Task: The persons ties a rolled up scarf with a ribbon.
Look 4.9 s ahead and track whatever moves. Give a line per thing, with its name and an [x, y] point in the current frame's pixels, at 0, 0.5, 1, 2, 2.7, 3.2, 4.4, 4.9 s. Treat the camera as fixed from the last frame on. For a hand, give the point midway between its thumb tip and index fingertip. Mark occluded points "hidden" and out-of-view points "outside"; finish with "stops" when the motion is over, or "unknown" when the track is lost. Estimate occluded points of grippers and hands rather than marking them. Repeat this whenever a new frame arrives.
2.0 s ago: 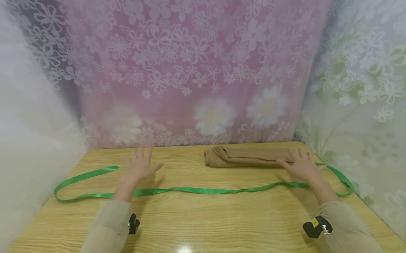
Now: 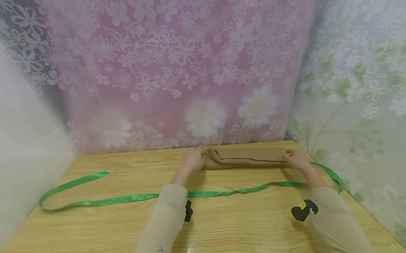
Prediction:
rolled tan scarf: [244, 157] [245, 157] [244, 158] [243, 159] [246, 161] [245, 159] [232, 157] [224, 162]
left hand: [208, 150] [215, 154] [213, 158] [208, 158] [209, 157] [204, 150] [186, 143] [181, 143]
right hand: [287, 153] [283, 154] [281, 156] [282, 161] [290, 160] [290, 155] [279, 153] [271, 159]

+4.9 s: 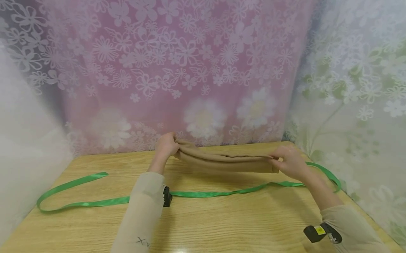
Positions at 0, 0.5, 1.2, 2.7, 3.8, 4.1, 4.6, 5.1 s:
rolled tan scarf: [224, 162] [217, 170] [207, 183] [203, 189] [199, 188] [199, 188] [197, 191] [196, 193]
left hand: [181, 143] [179, 143] [178, 143] [195, 140] [198, 139] [199, 140] [197, 145] [193, 150]
right hand: [270, 159] [262, 170] [248, 192] [226, 232] [205, 240] [203, 238] [200, 237] [199, 240]

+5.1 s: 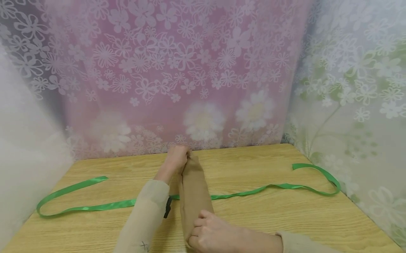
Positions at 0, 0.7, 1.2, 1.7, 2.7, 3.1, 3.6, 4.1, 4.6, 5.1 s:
left hand: [193, 153] [190, 160] [185, 155] [175, 166] [167, 196] [169, 198] [167, 198] [160, 196] [157, 192] [153, 191]
right hand: [198, 242] [194, 249] outside [206, 227] [231, 195] [230, 197] [234, 198] [232, 192] [245, 185] [259, 182]

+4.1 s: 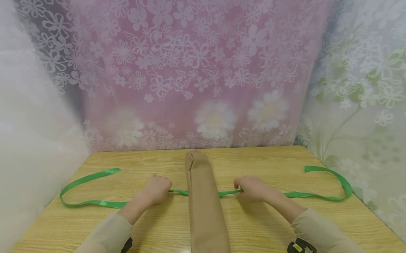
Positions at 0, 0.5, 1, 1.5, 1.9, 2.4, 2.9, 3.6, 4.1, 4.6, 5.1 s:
left hand: [170, 191] [168, 187] [164, 186] [153, 184] [150, 181] [143, 182] [141, 182] [147, 172] [151, 161] [158, 156] [168, 153]
right hand: [242, 192] [255, 186] [270, 184] [280, 182] [286, 180] [292, 178] [288, 170] [282, 156] [272, 150] [262, 145] [252, 143]

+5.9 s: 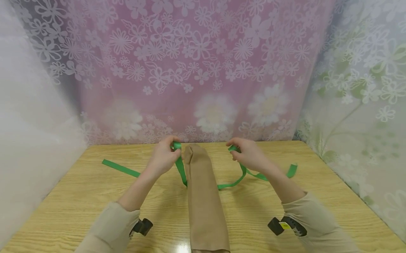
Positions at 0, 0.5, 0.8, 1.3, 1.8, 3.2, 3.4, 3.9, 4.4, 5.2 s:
green satin ribbon: [221, 186] [221, 187] [221, 187] [221, 187] [221, 187] [205, 158] [206, 158] [206, 158] [203, 161] [205, 164]
left hand: [186, 146] [194, 146] [196, 144] [202, 145] [207, 145] [207, 149] [208, 151] [209, 154] [200, 153] [188, 153]
right hand: [232, 150] [225, 153] [222, 155] [213, 160] [207, 154] [208, 153] [207, 153] [209, 153] [214, 151] [228, 149]

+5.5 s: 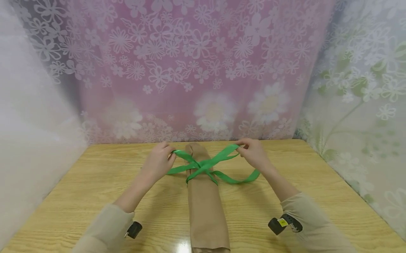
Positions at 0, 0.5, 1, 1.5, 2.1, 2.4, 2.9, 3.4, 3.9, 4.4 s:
green satin ribbon: [204, 167] [203, 171] [204, 172] [203, 173] stops
left hand: [179, 153] [167, 156] [158, 157] [149, 158] [145, 161] [139, 158] [129, 163] [123, 165] [116, 165] [111, 165]
right hand: [239, 147] [248, 153] [260, 156] [269, 155] [279, 154] [283, 154] [292, 154] [300, 156] [305, 157] [307, 156]

